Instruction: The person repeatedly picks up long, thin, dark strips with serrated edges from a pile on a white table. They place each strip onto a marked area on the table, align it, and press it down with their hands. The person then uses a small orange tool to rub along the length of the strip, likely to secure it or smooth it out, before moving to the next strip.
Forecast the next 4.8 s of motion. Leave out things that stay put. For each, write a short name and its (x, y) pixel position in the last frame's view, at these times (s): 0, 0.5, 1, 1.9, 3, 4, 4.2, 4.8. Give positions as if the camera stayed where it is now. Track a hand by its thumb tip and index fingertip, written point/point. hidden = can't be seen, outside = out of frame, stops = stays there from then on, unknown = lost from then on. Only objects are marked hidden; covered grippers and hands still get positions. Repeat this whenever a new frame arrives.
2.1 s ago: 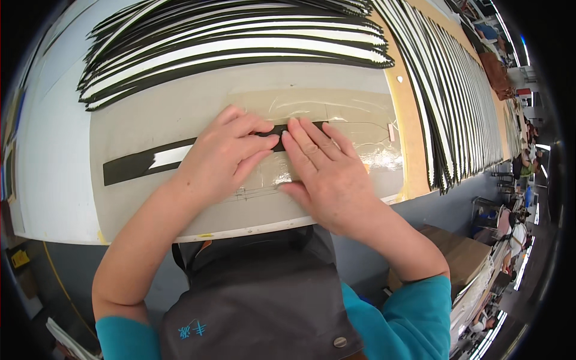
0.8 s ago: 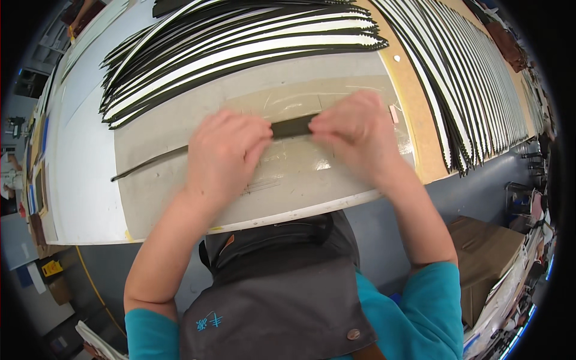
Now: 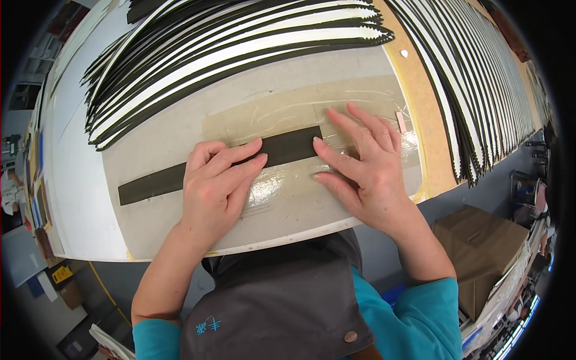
dark strip with folded ends: (225, 162) (216, 165) (211, 167) (220, 161) (204, 166) (200, 168) stops
small orange tool: hidden hidden hidden (370, 169) (262, 138) (259, 172) (257, 172) (342, 182)
left hand: (251, 171)/(261, 158) (244, 175)/(250, 162) (235, 176)/(248, 160) (232, 174)/(242, 158) (244, 180)/(257, 161) (244, 177)/(252, 162) stops
right hand: (325, 178)/(319, 148) (331, 171)/(324, 145) (336, 165)/(329, 142) (380, 154)/(380, 131) (265, 128)/(268, 127) (269, 161)/(272, 161) (268, 161)/(270, 160) (351, 175)/(353, 172)

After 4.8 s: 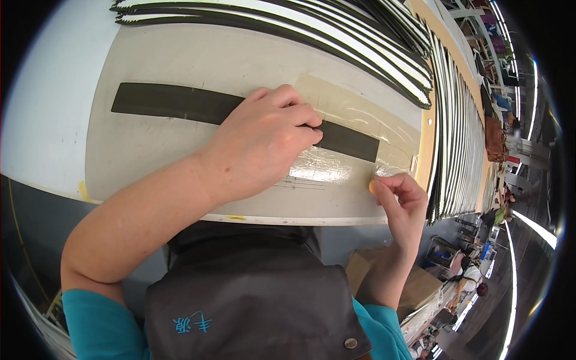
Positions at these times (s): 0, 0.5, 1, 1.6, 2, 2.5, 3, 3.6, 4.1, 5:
dark strip with folded ends: (256, 115) (261, 119) (305, 65) (308, 60) stops
dark serrated strip with white center: (301, 22) (301, 22) (301, 22) (300, 31) (305, 29) (342, 62) (276, 115) (281, 116) (285, 121) (288, 127)
left hand: (296, 145)/(311, 136) (241, 123)/(230, 99) (299, 52)/(300, 45) (309, 49)/(317, 17) (309, 40)/(317, 15) (394, 90)/(431, 69) (230, 135)/(259, 86) (244, 132)/(267, 101) (247, 137)/(270, 104) (336, 149)/(359, 148)
right hand: (372, 184)/(374, 183) (359, 152)/(369, 137) (391, 105)/(398, 95) (391, 98)/(401, 85) (390, 96)/(401, 84) (399, 102)/(424, 82) (401, 169)/(405, 147) (379, 175)/(397, 156) (383, 176)/(399, 156) (386, 178)/(404, 159)

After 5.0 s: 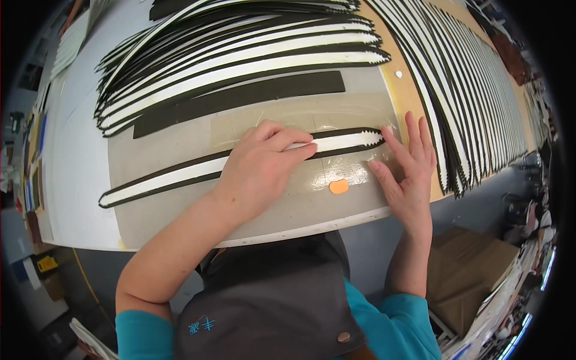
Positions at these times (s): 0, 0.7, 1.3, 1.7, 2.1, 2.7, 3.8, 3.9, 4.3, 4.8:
dark serrated strip with white center: (245, 159) (234, 160) (216, 164) (211, 163) (208, 167) (218, 167) (211, 167) (210, 167) (202, 169) (202, 169)
left hand: (285, 162)/(310, 149) (296, 158)/(321, 144) (279, 116)/(290, 115) (279, 147)/(281, 133) (267, 162)/(271, 145) (260, 172)/(265, 153) (253, 158)/(266, 151) (257, 164)/(274, 156) (244, 183)/(261, 160) (263, 156)/(256, 146)
right hand: (371, 163)/(383, 132) (337, 141)/(337, 129) (330, 138)/(324, 129) (325, 144)/(313, 130) (329, 165)/(314, 146) (331, 176)/(318, 146) (328, 168)/(316, 146) (322, 171)/(314, 145) (323, 167)/(310, 141) (322, 146)/(314, 125)

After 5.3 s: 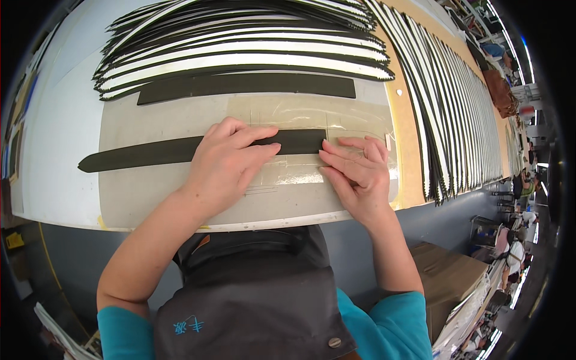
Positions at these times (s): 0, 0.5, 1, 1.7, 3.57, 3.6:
small orange tool: (343, 181) (343, 181) hidden hidden (280, 119) (283, 119)
left hand: (260, 160)/(274, 149) (258, 160)/(275, 148) (243, 159)/(252, 143) (241, 161)/(252, 147) (244, 164)/(259, 148) (244, 164)/(259, 148)
right hand: (325, 169)/(324, 152) (318, 172)/(323, 146) (326, 166)/(326, 147) (329, 164)/(327, 147) (285, 115)/(288, 112) (287, 116)/(290, 112)

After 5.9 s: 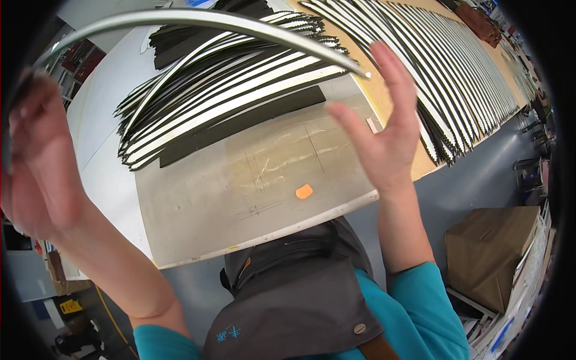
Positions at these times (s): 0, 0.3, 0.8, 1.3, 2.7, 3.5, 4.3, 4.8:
dark serrated strip with white center: (184, 17) (247, 168) (257, 174) (265, 170) (266, 171) (261, 171) (244, 176) (238, 178)
right hand: (333, 104)/(370, 46) (338, 164)/(334, 142) (340, 177)/(343, 144) (345, 174)/(349, 142) (347, 171)/(350, 142) (331, 141)/(334, 134) (321, 148)/(322, 142) (343, 170)/(310, 144)

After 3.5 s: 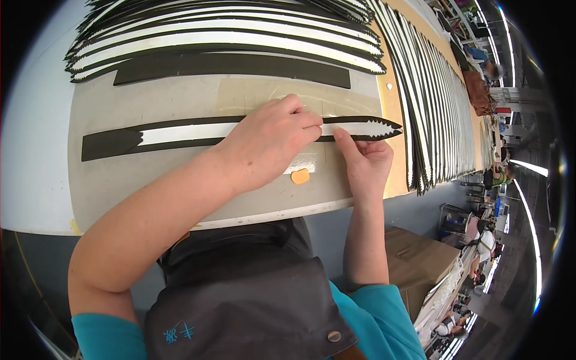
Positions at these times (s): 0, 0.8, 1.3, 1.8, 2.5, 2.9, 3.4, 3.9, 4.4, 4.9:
dark serrated strip with white center: (243, 129) (221, 129) (214, 129) (207, 130) (210, 134) (206, 134) (206, 133) (212, 128) (213, 131) (222, 134)
left hand: (291, 141)/(313, 132) (326, 132)/(319, 103) (288, 134)/(301, 123) (267, 138)/(280, 125) (262, 145)/(276, 133) (261, 146)/(277, 134) (230, 152)/(253, 132) (253, 136)/(259, 117) (246, 149)/(261, 135) (242, 145)/(260, 129)
right hand: (336, 130)/(340, 124) (327, 134)/(331, 128) (340, 164)/(322, 125) (341, 166)/(319, 129) (327, 149)/(314, 124) (305, 165)/(301, 133) (313, 163)/(310, 129) (317, 134)/(319, 114) (312, 163)/(313, 143) (307, 162)/(310, 134)

